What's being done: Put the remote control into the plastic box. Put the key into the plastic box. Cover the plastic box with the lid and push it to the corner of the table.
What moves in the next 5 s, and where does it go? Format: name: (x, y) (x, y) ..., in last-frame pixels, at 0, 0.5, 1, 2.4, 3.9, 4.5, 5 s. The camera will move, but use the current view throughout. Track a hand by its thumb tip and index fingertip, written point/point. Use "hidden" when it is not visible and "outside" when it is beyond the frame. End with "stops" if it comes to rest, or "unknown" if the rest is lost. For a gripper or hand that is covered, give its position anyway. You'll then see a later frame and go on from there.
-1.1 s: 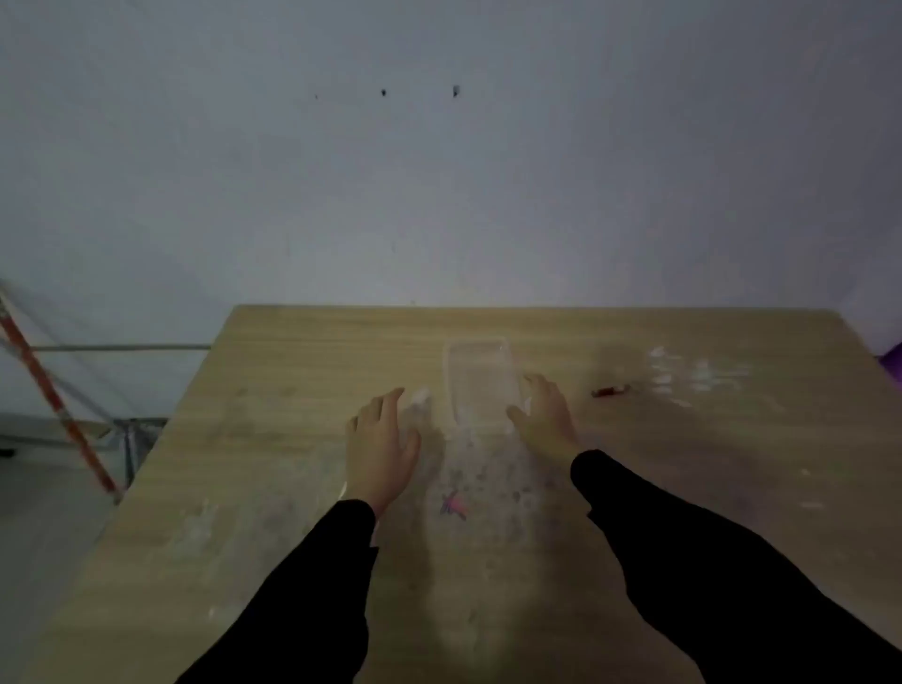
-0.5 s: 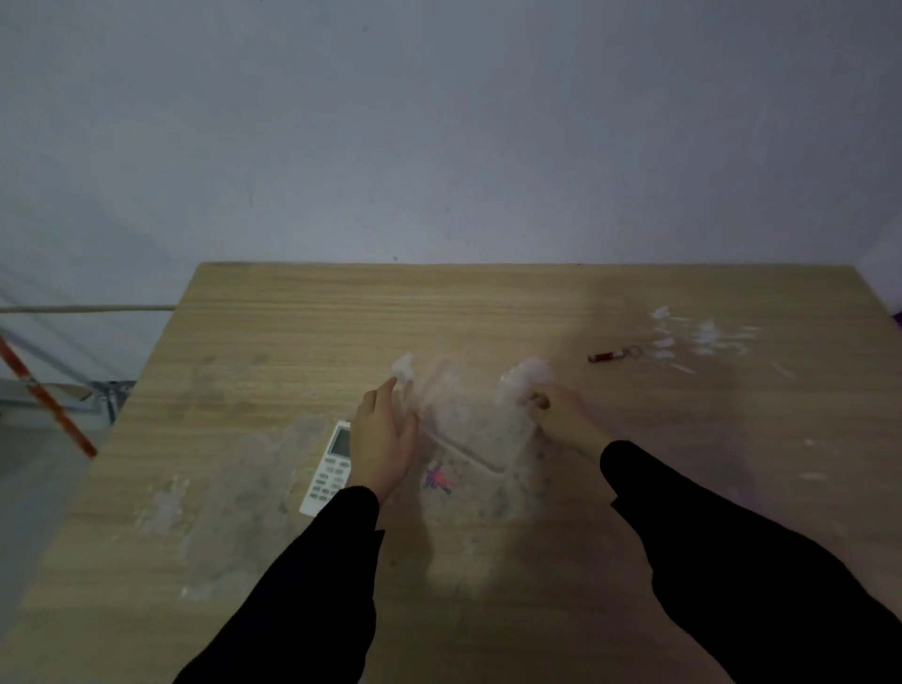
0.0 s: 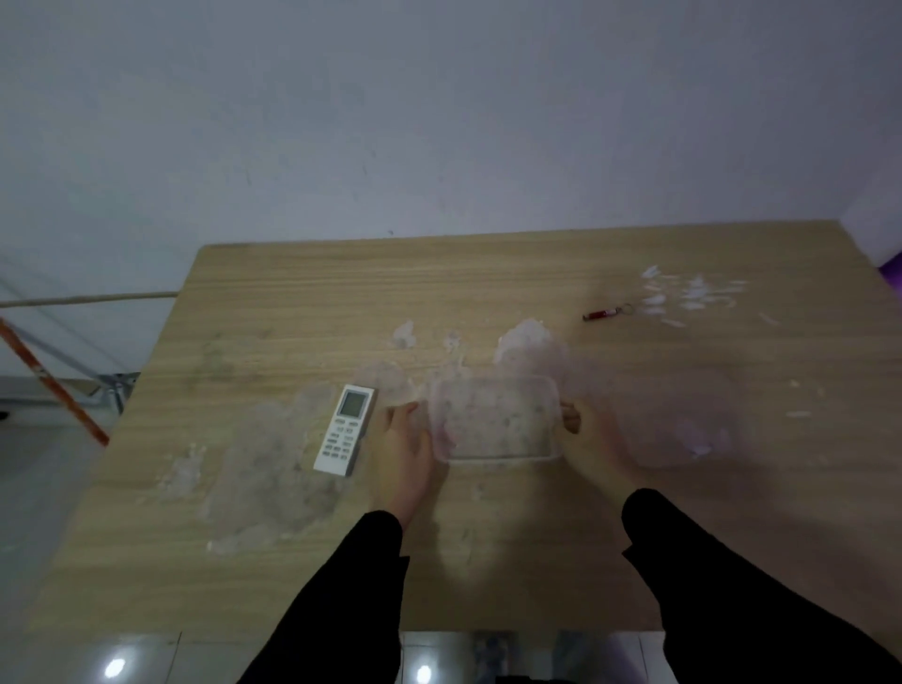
clear plastic box: (495, 419) (499, 428) (493, 424) (513, 429) (515, 430) (495, 433) (491, 434)
white remote control: (344, 430) (394, 401) (490, 444) stops
red key with ring: (605, 313) (605, 313) (605, 313) (493, 382) hidden (466, 425) (466, 425)
clear plastic lid: (674, 419) (674, 419) (674, 419) (674, 419) (574, 335) (493, 421) (490, 425)
left hand: (426, 429)/(417, 407) (393, 428)/(385, 396) (478, 463)/(486, 425) (489, 390)/(497, 365) (494, 401)/(482, 370) (428, 434)/(422, 409) (430, 441)/(424, 416)
right hand: (552, 420)/(551, 406) (559, 427)/(551, 420) (554, 432)/(552, 418) (505, 382)/(498, 380) (618, 338)/(616, 344) (565, 423)/(562, 411) (553, 422)/(552, 387)

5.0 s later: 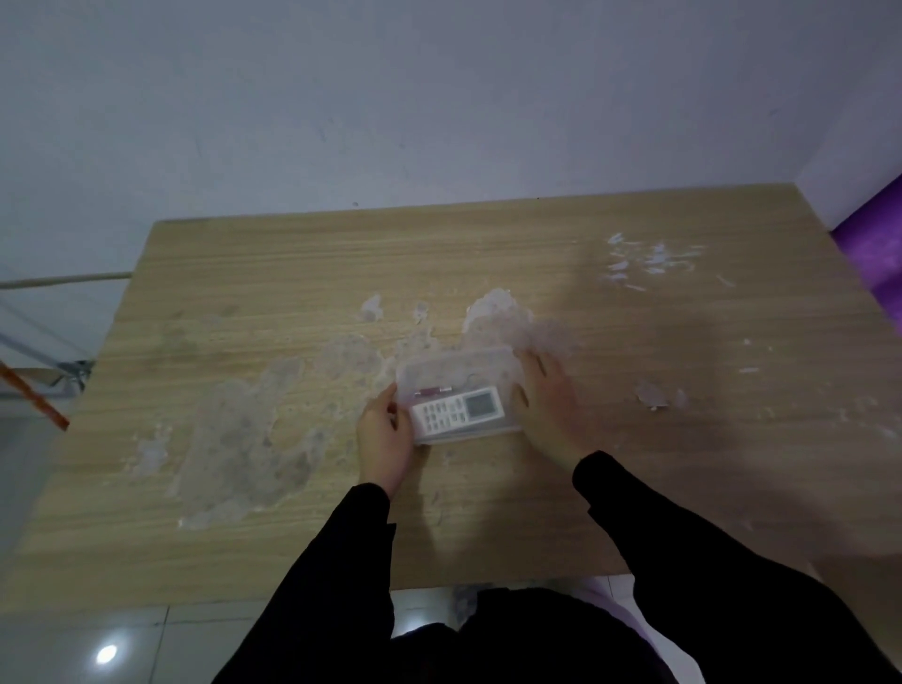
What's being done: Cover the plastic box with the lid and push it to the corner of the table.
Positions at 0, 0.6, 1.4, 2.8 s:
clear plastic box: (461, 399) (459, 396) (459, 396) (718, 217)
white remote control: (458, 410) (458, 410) (458, 410) (715, 229)
red key with ring: (434, 391) hidden hidden (703, 206)
clear plastic lid: (459, 391) (461, 387) (454, 381) (732, 200)
left hand: (400, 407)/(394, 384) (449, 393)/(428, 352) (460, 387)/(435, 342) (687, 265)/(695, 227)
right hand: (518, 383)/(517, 350) (485, 398)/(495, 353) (459, 390)/(465, 341) (733, 260)/(736, 250)

